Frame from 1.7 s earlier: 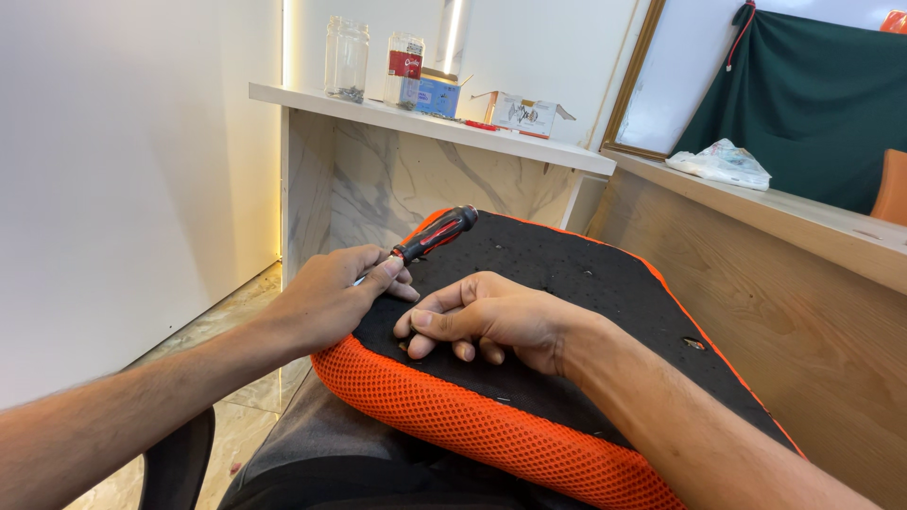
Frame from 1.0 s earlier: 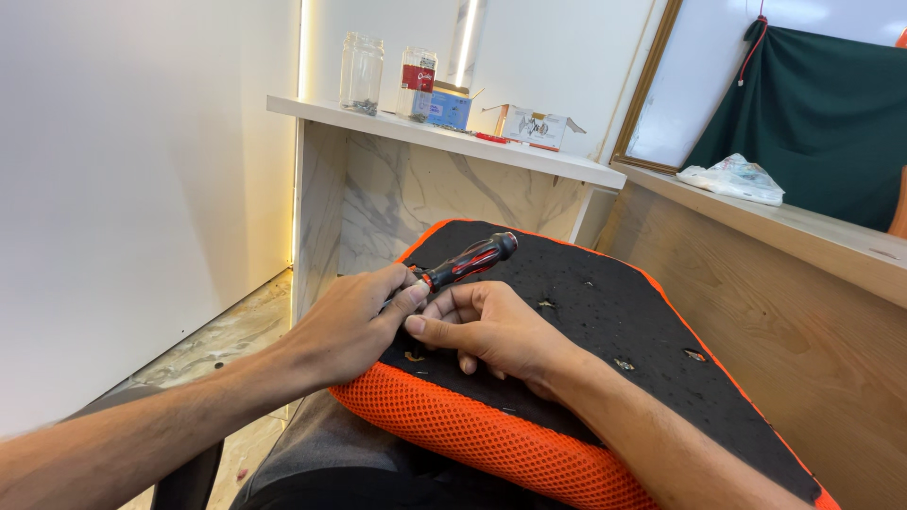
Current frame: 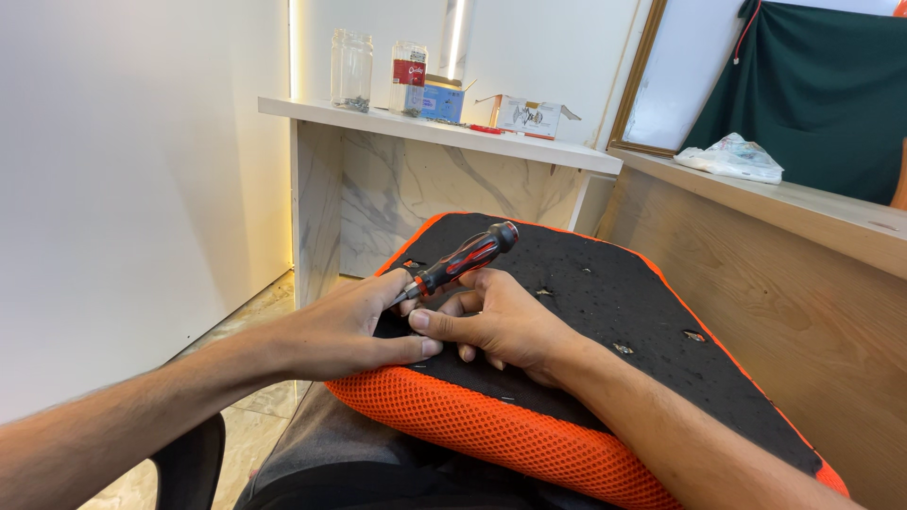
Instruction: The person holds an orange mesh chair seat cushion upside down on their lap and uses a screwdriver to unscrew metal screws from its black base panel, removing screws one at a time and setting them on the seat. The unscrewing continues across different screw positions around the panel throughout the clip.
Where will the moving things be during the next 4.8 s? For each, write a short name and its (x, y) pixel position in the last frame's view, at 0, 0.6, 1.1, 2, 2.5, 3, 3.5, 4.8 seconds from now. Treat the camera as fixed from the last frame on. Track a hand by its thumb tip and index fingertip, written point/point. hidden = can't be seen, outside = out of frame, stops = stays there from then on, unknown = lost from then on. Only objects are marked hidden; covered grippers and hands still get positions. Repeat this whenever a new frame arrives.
red and black screwdriver: (442, 272) (481, 266) (511, 263) (457, 209) (450, 204) (457, 206) (457, 206) (465, 208)
left hand: (431, 349)/(399, 326) (433, 352)/(426, 323) (433, 355)/(430, 337) (432, 356)/(424, 352) (440, 352)/(425, 354) (435, 354)/(423, 354) (421, 354)/(430, 345) (432, 347)/(436, 340)
right hand: (414, 321)/(423, 306) (519, 227)/(490, 236) (546, 220)/(538, 210) (442, 165)/(503, 61) (420, 175)/(468, 59) (433, 170)/(484, 60) (432, 168)/(485, 59) (437, 178)/(497, 71)

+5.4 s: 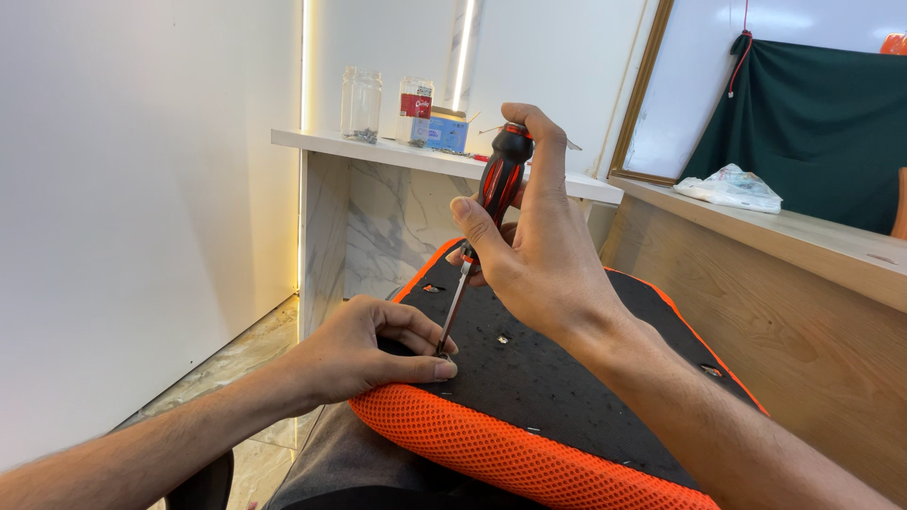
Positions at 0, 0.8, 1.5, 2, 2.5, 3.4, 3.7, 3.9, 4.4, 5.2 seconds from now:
red and black screwdriver: (480, 235) (468, 232) (466, 237) (460, 241) (474, 246) (481, 230) (479, 227) (472, 232) (480, 233) (471, 240)
black metal screw: (441, 354) (442, 351) (443, 354) (437, 371) (440, 373) (447, 358) (446, 358) (447, 358) (452, 358) (453, 365)
left hand: (444, 373)/(444, 356) (447, 371)/(448, 358) (445, 372)/(452, 359) (425, 362)/(443, 332) (429, 363)/(441, 340) (451, 377)/(463, 343) (453, 375)/(464, 350) stops
right hand: (462, 201)/(515, 114) (450, 229)/(484, 118) (451, 241)/(473, 116) (439, 247)/(463, 132) (453, 233)/(500, 131) (463, 224)/(503, 99) (461, 218)/(501, 90) (456, 227)/(485, 106) (463, 222)/(494, 103) (450, 225)/(476, 113)

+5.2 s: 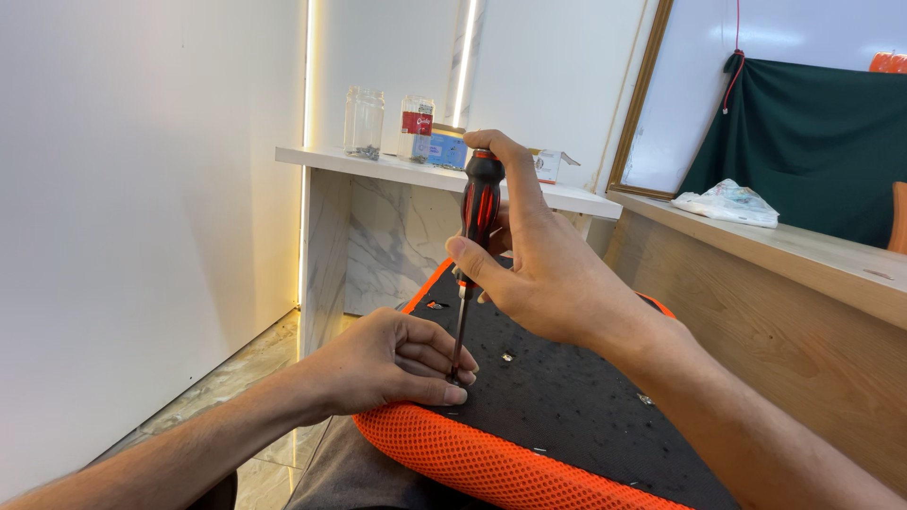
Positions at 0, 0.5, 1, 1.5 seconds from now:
left hand: (456, 396)/(465, 371) (458, 394)/(462, 372) (444, 378)/(451, 364) (418, 373)/(413, 369)
right hand: (450, 244)/(476, 136) (445, 257)/(471, 139) (465, 256)/(474, 159) (478, 262)/(478, 159)

